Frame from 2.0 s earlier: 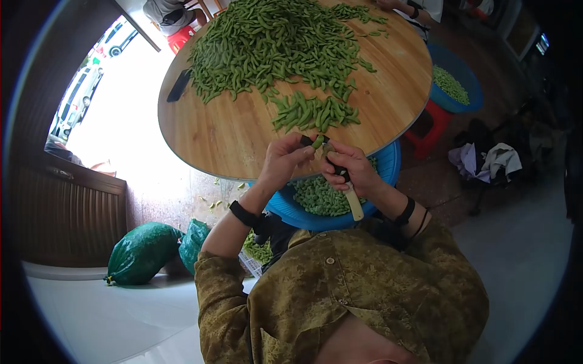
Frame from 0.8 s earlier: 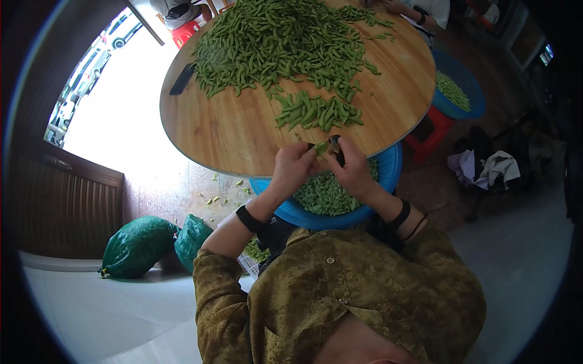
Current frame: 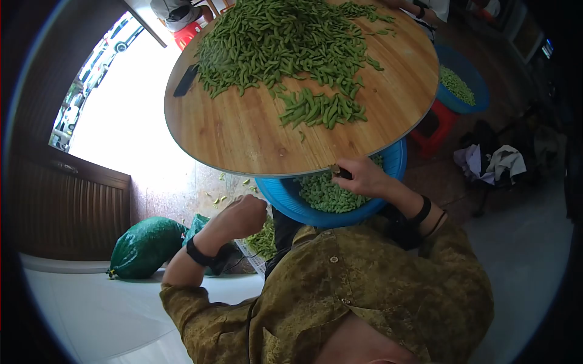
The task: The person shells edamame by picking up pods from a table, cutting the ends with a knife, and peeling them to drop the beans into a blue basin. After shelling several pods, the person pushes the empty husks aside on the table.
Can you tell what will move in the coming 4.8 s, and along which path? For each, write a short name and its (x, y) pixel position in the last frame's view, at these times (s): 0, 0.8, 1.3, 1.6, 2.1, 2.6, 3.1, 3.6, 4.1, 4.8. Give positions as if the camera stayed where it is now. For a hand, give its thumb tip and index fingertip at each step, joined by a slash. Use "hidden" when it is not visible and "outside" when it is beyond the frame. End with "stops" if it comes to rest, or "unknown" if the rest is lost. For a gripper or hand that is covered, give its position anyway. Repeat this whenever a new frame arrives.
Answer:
small knife with cream handle: (344, 173) (353, 172) (353, 178) (357, 180) (355, 183) (342, 151) (340, 172) (356, 174) stops
green edamame pod: hidden (317, 133) (326, 136) (326, 141) (327, 140) (326, 148) hidden hidden hidden hidden
left hand: (263, 211)/(260, 210) (314, 134)/(313, 138) (319, 144)/(320, 145) (315, 142)/(323, 140) (322, 150)/(316, 150) (319, 152)/(318, 158) (287, 200)/(283, 200) (313, 116)/(303, 112) (320, 137)/(321, 137) (319, 143)/(326, 139)
right hand: (338, 180)/(341, 171) (338, 145)/(327, 140) (338, 151)/(323, 136) (341, 151)/(326, 140) (340, 151)/(331, 147) (331, 154)/(336, 143) (335, 176)/(336, 167) (340, 150)/(333, 149) (341, 141)/(336, 143) (342, 146)/(332, 144)

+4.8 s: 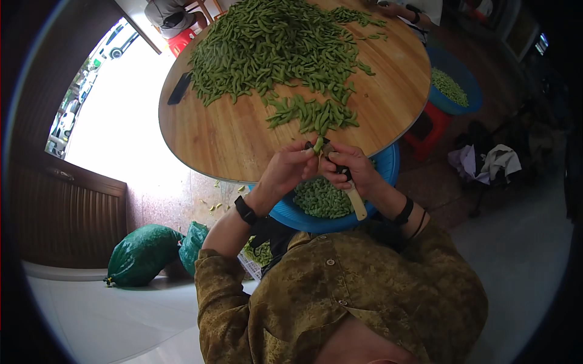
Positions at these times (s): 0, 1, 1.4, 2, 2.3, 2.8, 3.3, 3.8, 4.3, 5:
small knife with cream handle: (349, 183) (334, 157) (326, 170) (329, 187) (333, 193) (336, 172) (334, 173) (343, 177) (344, 180) (348, 185)
green edamame pod: (319, 145) (319, 153) (315, 169) (317, 184) (316, 186) hidden hidden hidden hidden hidden
green edamame pod: hidden hidden hidden hidden hidden hidden hidden (274, 121) (310, 136) (314, 147)
left hand: (311, 150)/(318, 146) (313, 160)/(314, 164) (313, 176)/(313, 179) (311, 190)/(310, 197) (302, 190)/(305, 194) (313, 180)/(313, 179) (260, 197)/(255, 197) (271, 122)/(267, 117) (305, 144)/(305, 144) (304, 153)/(308, 151)
right hand: (334, 152)/(324, 151) (324, 160)/(329, 145) (322, 175)/(324, 163) (325, 191)/(325, 180) (328, 200)/(328, 189) (322, 183)/(320, 172) (325, 180)/(323, 174) (326, 150)/(319, 150) (326, 151)/(313, 148) (327, 157)/(318, 158)

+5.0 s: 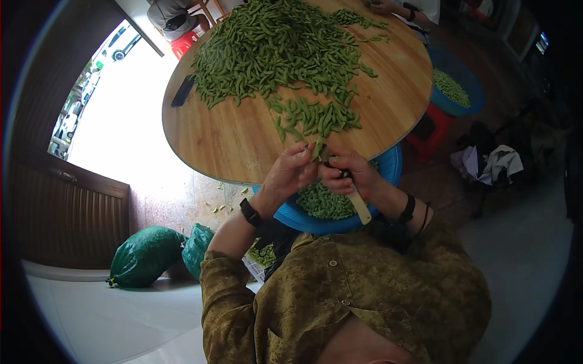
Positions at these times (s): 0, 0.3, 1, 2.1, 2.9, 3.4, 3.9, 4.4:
small knife with cream handle: (351, 187) (351, 188) (342, 150) (348, 184) (351, 164) (350, 184) stops
green edamame pod: (318, 148) (319, 145) (324, 150) (324, 175) (330, 176) hidden hidden hidden
left hand: (307, 154)/(311, 153) (313, 154)/(308, 150) (317, 158)/(317, 165) (326, 165)/(325, 160) (324, 173)/(326, 164) (322, 189)/(318, 180) (294, 138)/(298, 131) (314, 145)/(317, 144)
right hand: (330, 159)/(321, 159) (333, 151)/(323, 148) (329, 149)/(333, 143) (330, 162)/(329, 164) (338, 167)/(341, 166) (332, 183)/(329, 179) (336, 160)/(328, 160) (336, 152)/(324, 150)

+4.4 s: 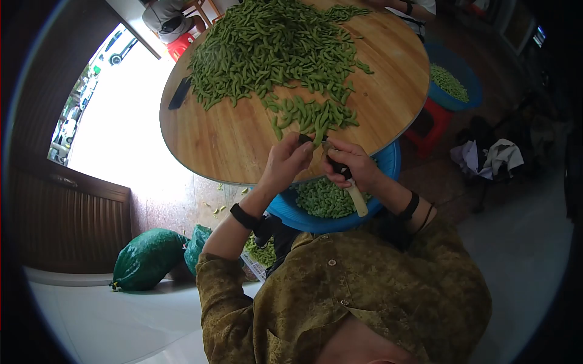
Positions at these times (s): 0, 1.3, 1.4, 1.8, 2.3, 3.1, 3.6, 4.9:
small knife with cream handle: (350, 180) (349, 189) (348, 188) (345, 190) (342, 186) (341, 179) (338, 156) (344, 175)
green edamame pod: (318, 138) (320, 143) (319, 143) (318, 138) (315, 146) (318, 154) (320, 158) (319, 153)
left hand: (310, 145)/(314, 143) (315, 155)/(313, 145) (316, 154)/(309, 152) (314, 150)/(312, 150) (311, 153)/(310, 159) (312, 158)/(313, 165) (316, 163)/(313, 168) (314, 152)/(317, 154)
right hand: (333, 151)/(320, 149) (332, 151)/(324, 147) (330, 149)/(323, 147) (332, 150)/(323, 147) (325, 153)/(319, 153) (326, 162)/(320, 155) (326, 159)/(327, 145) (320, 161)/(318, 160)

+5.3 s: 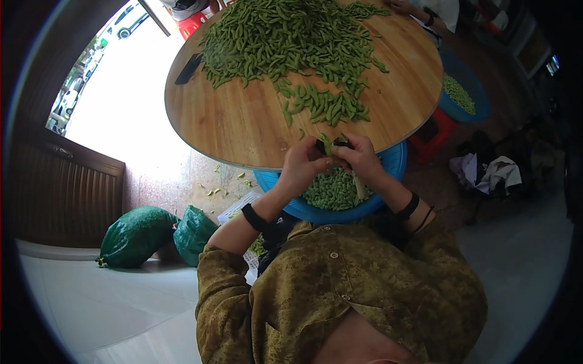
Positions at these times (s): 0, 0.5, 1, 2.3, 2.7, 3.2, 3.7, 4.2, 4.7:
small knife with cream handle: (353, 167) (357, 177) (362, 178) (379, 167) (358, 171) (352, 176) (351, 175) (355, 179) (350, 181)
green edamame pod: (327, 146) (333, 148) (339, 154) hidden hidden hidden hidden hidden hidden
green edamame pod: hidden hidden hidden (292, 117) (291, 113) (328, 133) stops
left hand: (332, 159)/(328, 150) (332, 161)/(324, 150) (334, 169)/(332, 154) (226, 170)/(228, 163) (291, 119)/(280, 115) (320, 139)/(320, 140) stops
right hand: (335, 149)/(335, 153) (340, 150)/(342, 157) (338, 159)/(332, 158) (368, 141)/(364, 144) (348, 141)/(336, 137) (338, 147)/(323, 137) (338, 149)/(322, 135) (341, 147)/(326, 141) (340, 142)/(331, 141)

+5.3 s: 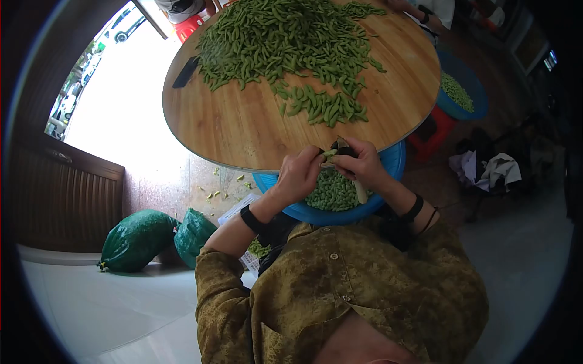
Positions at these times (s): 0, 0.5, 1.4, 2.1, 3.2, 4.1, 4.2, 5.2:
small knife with cream handle: (353, 168) (339, 169) (358, 174) (349, 172) (348, 177) (352, 177) (352, 174) (340, 170)
green edamame pod: hidden hidden hidden hidden (321, 136) (325, 135) (326, 137) (321, 173)
left hand: (322, 159)/(320, 156) (325, 171)/(319, 172) (281, 110)/(278, 105) (283, 110)/(281, 103) (317, 142)/(317, 146) (320, 141)/(318, 144) (321, 144)/(318, 147) (315, 184)/(311, 183)
right hand: (335, 159)/(333, 155) (333, 174)/(335, 165) (342, 157)/(333, 151) (335, 148)/(325, 142) (335, 152)/(320, 137) (340, 146)/(329, 144) (338, 152)/(330, 149) (333, 176)/(336, 165)

